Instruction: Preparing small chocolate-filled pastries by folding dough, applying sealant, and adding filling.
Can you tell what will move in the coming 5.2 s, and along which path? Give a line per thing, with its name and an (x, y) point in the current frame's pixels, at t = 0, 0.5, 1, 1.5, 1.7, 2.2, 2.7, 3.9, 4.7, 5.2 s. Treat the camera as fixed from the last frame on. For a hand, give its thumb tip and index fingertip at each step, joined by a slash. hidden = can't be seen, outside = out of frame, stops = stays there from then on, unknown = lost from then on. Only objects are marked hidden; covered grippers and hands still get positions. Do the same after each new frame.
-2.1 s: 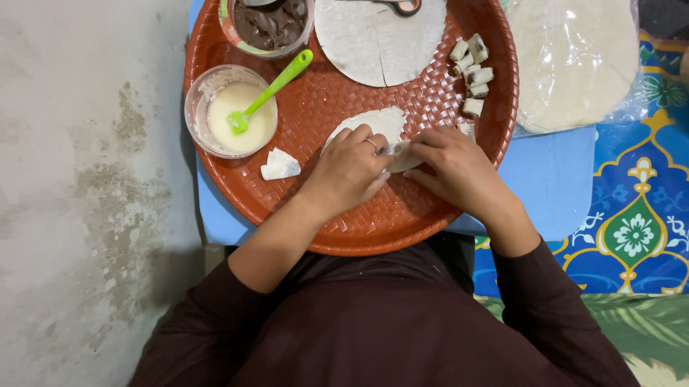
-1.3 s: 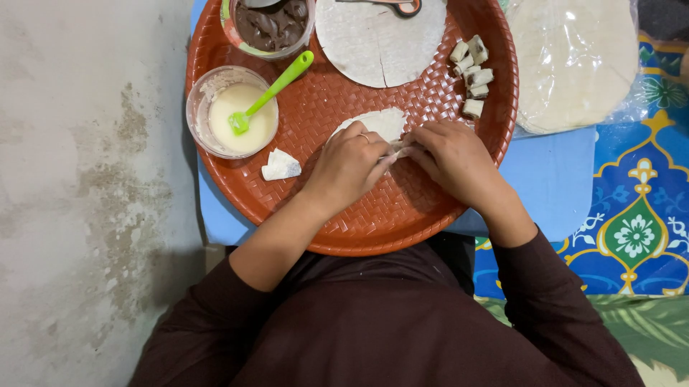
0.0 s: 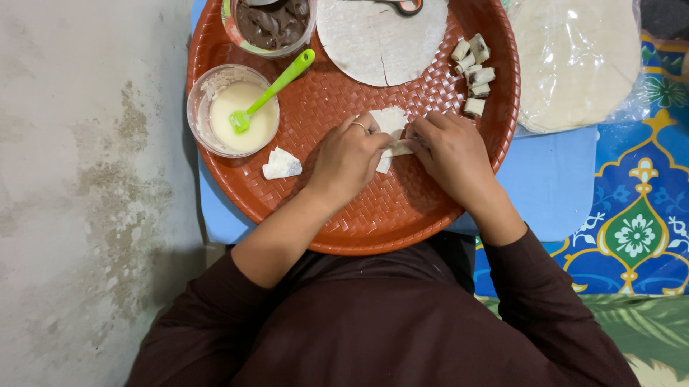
left hand: (378, 149)/(386, 147) (377, 146)/(385, 150) (371, 153)/(397, 152) (372, 152)/(397, 153) (373, 149)/(396, 152) (376, 151)/(388, 138) (363, 155)/(366, 141) (378, 146)/(378, 138) stops
right hand: (412, 143)/(417, 136) (380, 200)/(402, 149) (403, 193)/(426, 141) (395, 188)/(414, 134) (399, 188)/(423, 136) (385, 197)/(403, 141) (382, 197)/(394, 146) (388, 181)/(393, 144) (386, 177)/(395, 141) (382, 183)/(388, 141)

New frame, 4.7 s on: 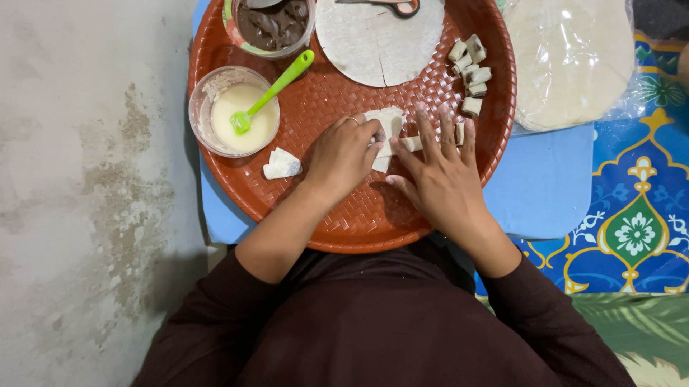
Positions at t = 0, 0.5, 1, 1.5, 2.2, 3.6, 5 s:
thin pastry wrapper with chocolate filling: (388, 146) (387, 146) (390, 147) (392, 147) (391, 131) (396, 137) (379, 109)
left hand: (374, 146)/(374, 141) (374, 146)/(373, 141) (374, 148)/(374, 140) (378, 152)/(375, 141) (392, 152)/(384, 134) (389, 149)/(383, 134) (381, 129)/(381, 98)
right hand: (385, 178)/(394, 142) (382, 183)/(388, 142) (400, 156)/(402, 131) (406, 156)/(408, 141) (409, 120)/(410, 127) (400, 114)/(416, 73) (392, 131)/(388, 131)

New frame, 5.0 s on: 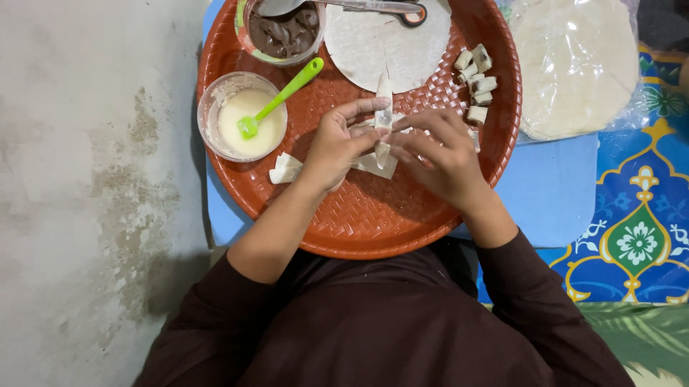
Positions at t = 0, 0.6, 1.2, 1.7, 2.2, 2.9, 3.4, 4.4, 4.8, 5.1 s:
thin pastry wrapper with chocolate filling: (383, 116) (386, 117) (390, 112) (393, 118) (393, 121) (393, 122) (395, 122) (396, 121) (403, 126) (404, 127)
left hand: (385, 136)/(386, 106) (383, 134)/(386, 103) (384, 134)/(389, 106) (385, 134)/(390, 110) (385, 133)/(392, 112) (385, 146)/(394, 114) (386, 148)/(397, 113) (385, 138)/(383, 101) (391, 143)/(387, 116) (390, 145)/(400, 134)
right hand: (397, 138)/(393, 138) (392, 139)/(391, 146) (391, 136)/(400, 125) (391, 134)/(412, 117) (388, 134)/(419, 114) (389, 132)/(421, 114) (393, 128)/(427, 101) (391, 130)/(426, 98) (399, 124)/(430, 96) (403, 120)/(433, 93)

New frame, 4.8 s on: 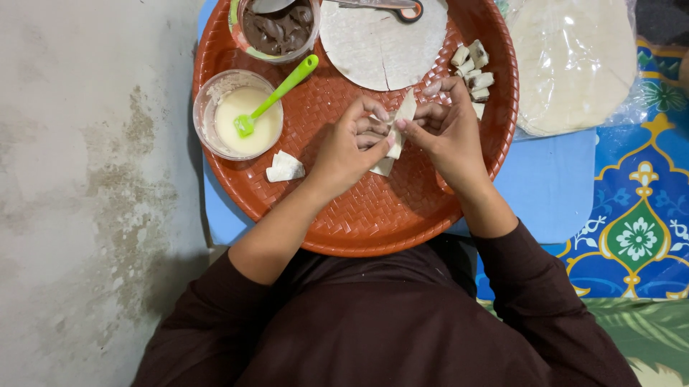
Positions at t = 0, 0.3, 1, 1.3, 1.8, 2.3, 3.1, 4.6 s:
thin pastry wrapper with chocolate filling: (402, 124) (403, 125) (319, 118) (193, 85) (226, 76) (218, 75) (327, 101) (363, 79)
stack of wedge-shaped pastry wrappers: (381, 163) (381, 163) (381, 163) (355, 155) (382, 197) stops
clear plastic cup of flour paste: (238, 115) (238, 115) (238, 115) (238, 115) (238, 115) (238, 115) (350, 123) (388, 127)
green silicone pastry brush: (277, 94) (277, 94) (277, 94) (277, 94) (277, 94) (277, 94) (277, 94) (457, 105)
left hand: (390, 141)/(386, 114) (389, 143)/(399, 132) (312, 151)/(315, 129) (199, 113)/(189, 92) (226, 98)/(223, 77) (224, 99)/(218, 84) (328, 120)/(326, 103) (358, 100)/(364, 88)
right hand: (398, 122)/(429, 93) (402, 118)/(432, 90) (393, 113)/(382, 96) (370, 149)/(354, 119) (340, 160)/(332, 135) (314, 154)/(308, 126) (390, 121)/(389, 101) (465, 105)/(452, 100)

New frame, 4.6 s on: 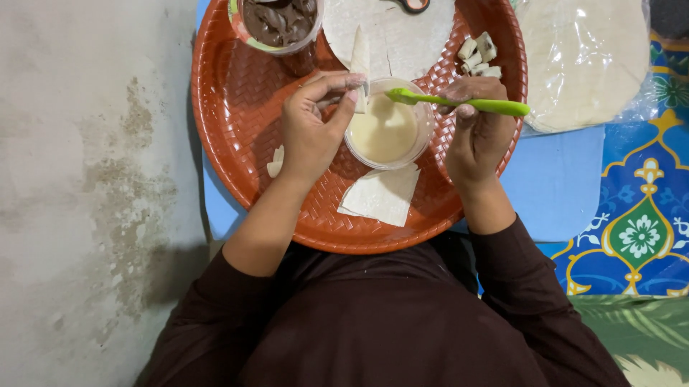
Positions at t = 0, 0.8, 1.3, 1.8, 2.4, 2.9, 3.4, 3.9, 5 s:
thin pastry wrapper with chocolate filling: (360, 73) (358, 73) (360, 76) (360, 76) (360, 84) (367, 89) (377, 91) stops
green silicone pastry brush: (458, 103) (455, 104) (458, 105) (460, 105) (461, 105) (470, 108) (471, 107) (480, 110) (484, 102)
left hand: (355, 95)/(362, 82) (354, 100)/(352, 90) (354, 100)/(349, 92) (353, 99)/(340, 98) (351, 99)/(341, 87) (360, 102)/(344, 74) (365, 107)/(350, 72) stops
right hand: (466, 103)/(452, 96) (462, 106)/(454, 97) (468, 110)/(460, 103) (471, 109)/(463, 101) (471, 112)/(466, 101) (485, 117)/(477, 102) (485, 115)/(478, 102) (501, 116)/(490, 103) (536, 100)/(517, 90)

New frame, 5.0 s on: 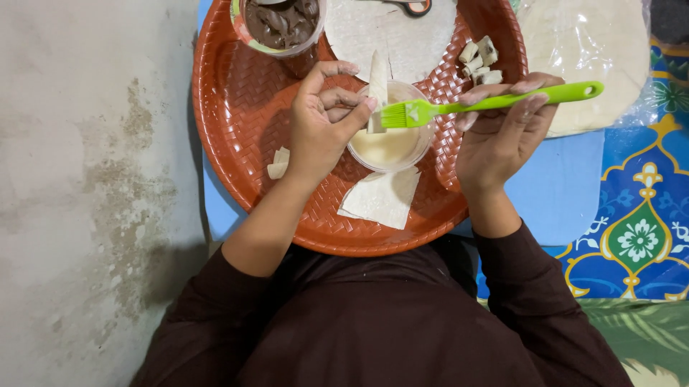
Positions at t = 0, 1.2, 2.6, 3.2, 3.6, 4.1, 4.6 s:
green silicone pastry brush: (490, 102) (476, 107) (480, 106) (498, 104) (498, 99) (444, 102) (444, 102)
left hand: (370, 106)/(354, 70) (367, 103)/(347, 60) stops
right hand: (540, 101)/(521, 91) (520, 99)/(502, 94) (521, 99)/(508, 93) (540, 101)/(526, 94) (531, 89)/(524, 80) (428, 108)/(452, 100) (381, 121)/(386, 119)

